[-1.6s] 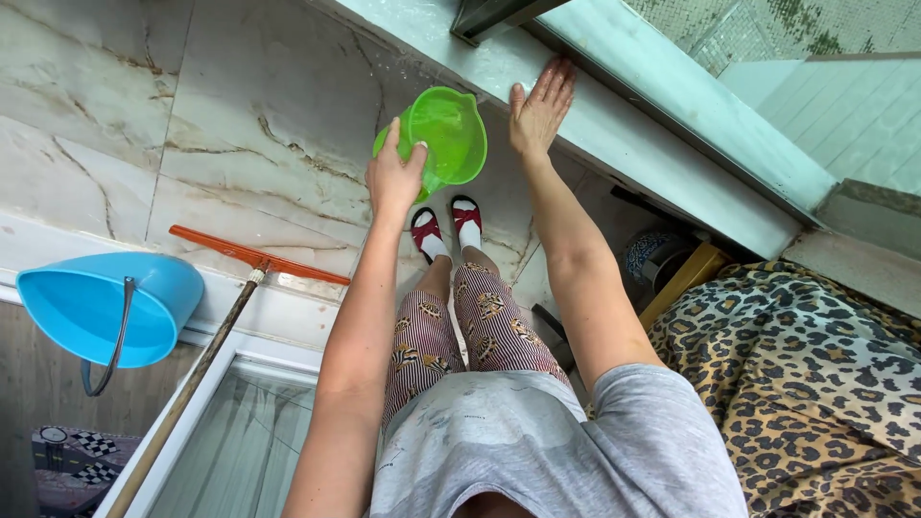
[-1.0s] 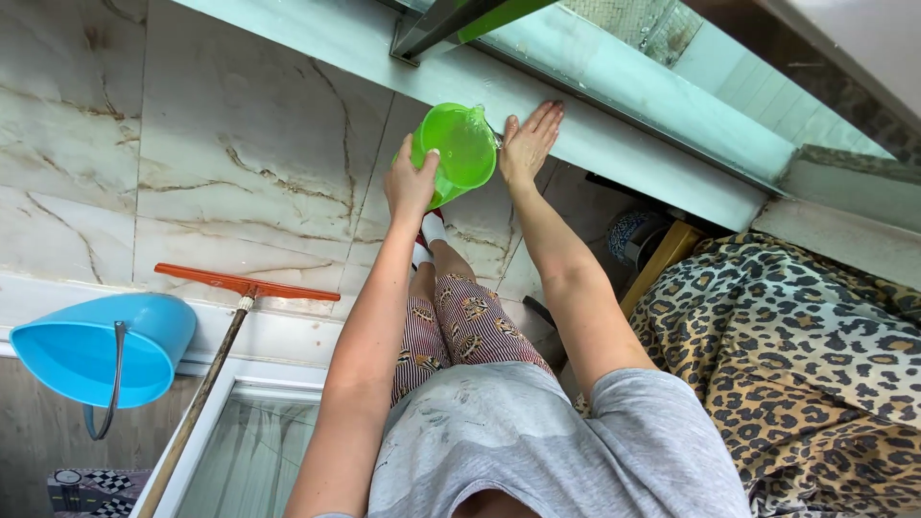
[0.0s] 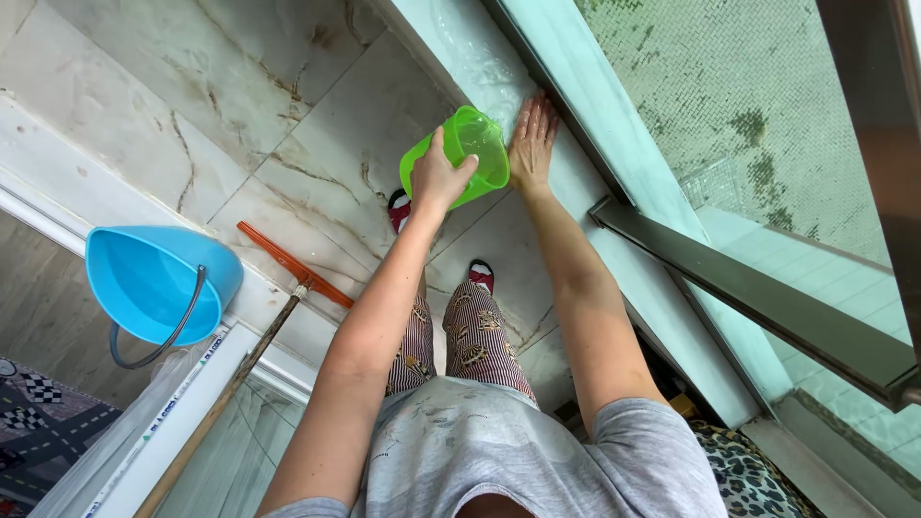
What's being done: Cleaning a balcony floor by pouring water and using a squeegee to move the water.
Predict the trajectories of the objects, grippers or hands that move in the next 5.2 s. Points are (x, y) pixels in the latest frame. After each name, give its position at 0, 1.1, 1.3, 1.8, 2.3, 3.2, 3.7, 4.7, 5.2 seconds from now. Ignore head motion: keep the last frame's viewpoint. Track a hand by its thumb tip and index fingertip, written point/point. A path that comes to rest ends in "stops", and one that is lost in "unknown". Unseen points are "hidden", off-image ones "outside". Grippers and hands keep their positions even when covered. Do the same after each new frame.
green plastic jug: (463, 155) outside outside (481, 161) (477, 152) outside outside hidden hidden
left hand: (475, 156)/(437, 122) outside (324, 5)/outside (489, 177)/(465, 130) (471, 170)/(452, 124) outside outside unknown
right hand: (504, 133)/(532, 95) outside outside (514, 146)/(547, 119) (507, 148)/(554, 142) outside outside outside unknown

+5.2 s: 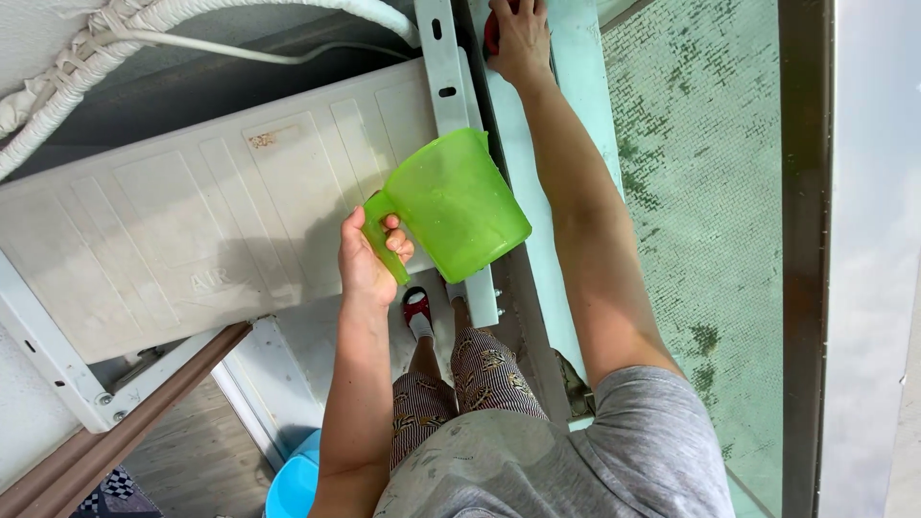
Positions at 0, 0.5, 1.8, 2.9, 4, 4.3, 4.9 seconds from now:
green plastic jug: (453, 204) (430, 214) (475, 165) (519, 312) outside outside (296, 476)
red-topped dark ashtray: (494, 35) hidden (383, 119) (383, 119) hidden hidden hidden
left hand: (358, 209)/(383, 205) (330, 218)/(357, 201) (388, 196)/(396, 163) (451, 263)/(483, 262) outside outside outside

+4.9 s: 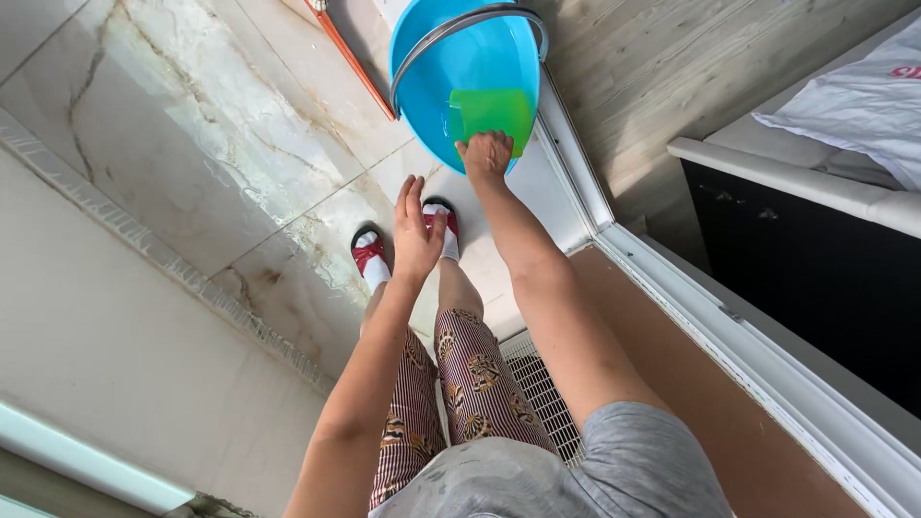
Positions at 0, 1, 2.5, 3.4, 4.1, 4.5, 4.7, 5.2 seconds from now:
green plastic jug: (489, 121) (466, 156) (497, 267) (447, 179) (321, 313) (356, 377) (382, 398) (423, 391)
blue plastic bucket: (463, 75) (457, 111) (340, 226) (268, 212) (320, 279) (342, 315) (356, 325) (366, 268)
left hand: (441, 214)/(419, 178) (482, 145)/(458, 159) (315, 264)/(305, 279) (244, 255)/(233, 274) (277, 367)/(293, 362) (289, 425)/(287, 417) (232, 364)/(234, 335) (282, 239)/(283, 216)
right hand: (457, 143)/(478, 147) (471, 189)/(465, 187) (499, 273)/(489, 281) (413, 182)/(436, 190) (280, 330)/(282, 333) (318, 385)/(317, 387) (331, 397)/(326, 399) (363, 368)/(354, 373)

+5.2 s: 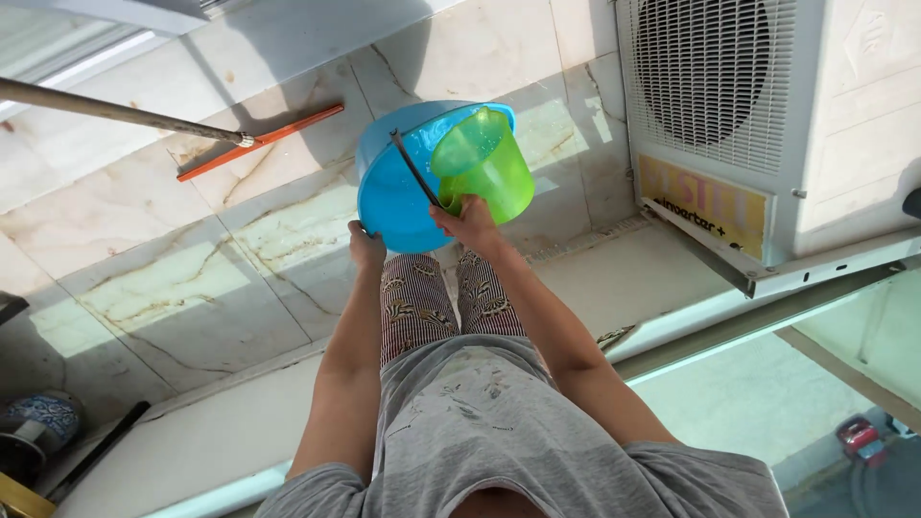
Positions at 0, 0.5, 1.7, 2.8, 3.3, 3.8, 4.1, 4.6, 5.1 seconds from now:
green plastic jug: (482, 165) (502, 122) (550, 87) (608, 194) (600, 224) (555, 175) (503, 137) (489, 188) (494, 268)
blue plastic bucket: (424, 176) (467, 140) (509, 98) (553, 159) (558, 178) (514, 152) (474, 127) (457, 169) (475, 241)
left hand: (379, 227)/(362, 221) (426, 208)/(412, 197) (465, 165)/(452, 154) (502, 180)/(501, 167) (505, 187)/(507, 176) (448, 171)/(446, 160) (408, 157)/(404, 143) (385, 183)/(381, 167) (388, 228)/(387, 205)
right hand: (433, 206)/(440, 214) (460, 167)/(468, 157) (513, 120)/(515, 116) (571, 187)/(575, 189) (567, 205)/(570, 211) (512, 167)/(516, 171) (458, 148)/(464, 146) (439, 188)/(445, 194) (441, 256)/(451, 264)

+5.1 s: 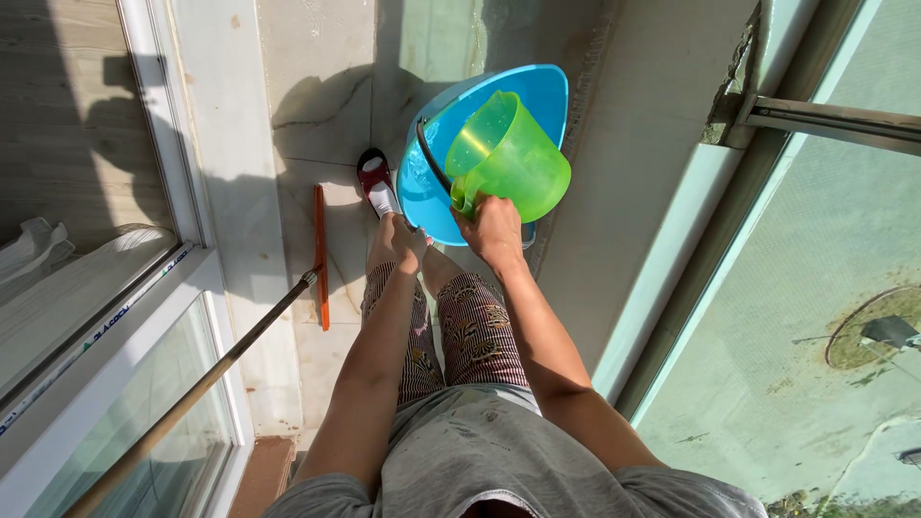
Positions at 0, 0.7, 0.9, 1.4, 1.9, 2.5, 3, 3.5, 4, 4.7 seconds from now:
green plastic jug: (508, 161) (428, 222) (394, 215) (339, 164) (313, 45) outside outside outside (533, 25) (430, 126)
blue plastic bucket: (479, 152) (411, 203) (384, 198) (341, 156) (323, 74) outside outside outside (501, 12) (398, 100)
left hand: (421, 226)/(400, 212) (375, 276)/(347, 261) (357, 274)/(329, 265) (339, 252)/(315, 246) (351, 183)/(333, 182) (354, 58)/(336, 62) (410, 32)/(393, 27) (490, 40)/(477, 32) (417, 90)/(408, 76) (274, 136)/(266, 121)
right hand: (452, 213)/(471, 207) (389, 277)/(408, 270) (357, 274)/(374, 265) (310, 228)/(322, 218) (304, 119)/(308, 110) outside outside outside (474, 39)/(487, 49) (348, 145)/(368, 149)

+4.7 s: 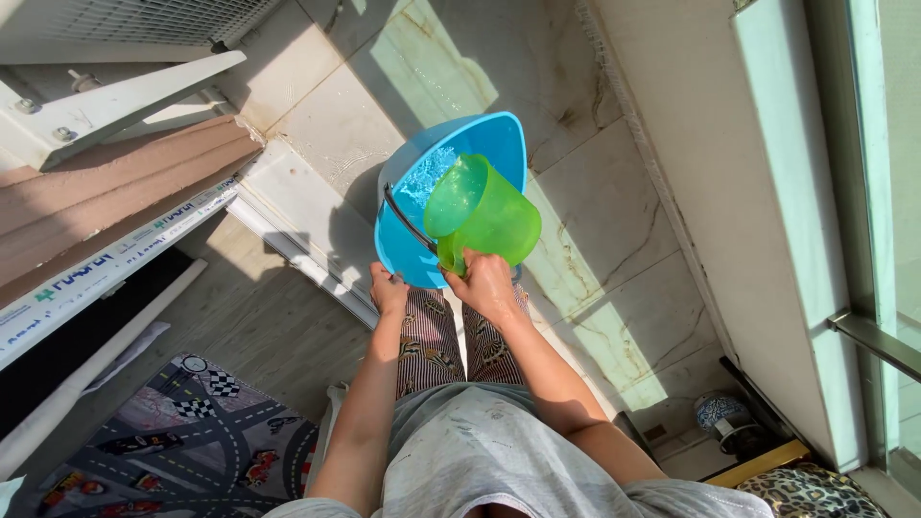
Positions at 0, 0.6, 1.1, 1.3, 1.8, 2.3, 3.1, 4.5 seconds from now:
green plastic jug: (482, 213) (577, 251) (522, 292) (452, 314) (359, 328) (398, 382) (408, 408) (342, 266)
blue plastic bucket: (449, 194) (528, 221) (477, 248) (420, 262) (334, 273) (391, 311) (397, 337) (343, 223)
left hand: (398, 271)/(388, 266) (445, 277)/(436, 261) (379, 262)/(373, 242) (317, 262)/(312, 238) (217, 276)/(210, 255) (254, 289)/(248, 271) (277, 268)/(280, 254) (236, 224)/(226, 204)
right hand: (445, 271)/(457, 261) (523, 305)/(540, 303) (452, 320)/(471, 317) (381, 337)/(398, 330) (277, 364)/(296, 352) (310, 408)/(342, 395) (336, 409)/(351, 404) (264, 267)/(286, 262)

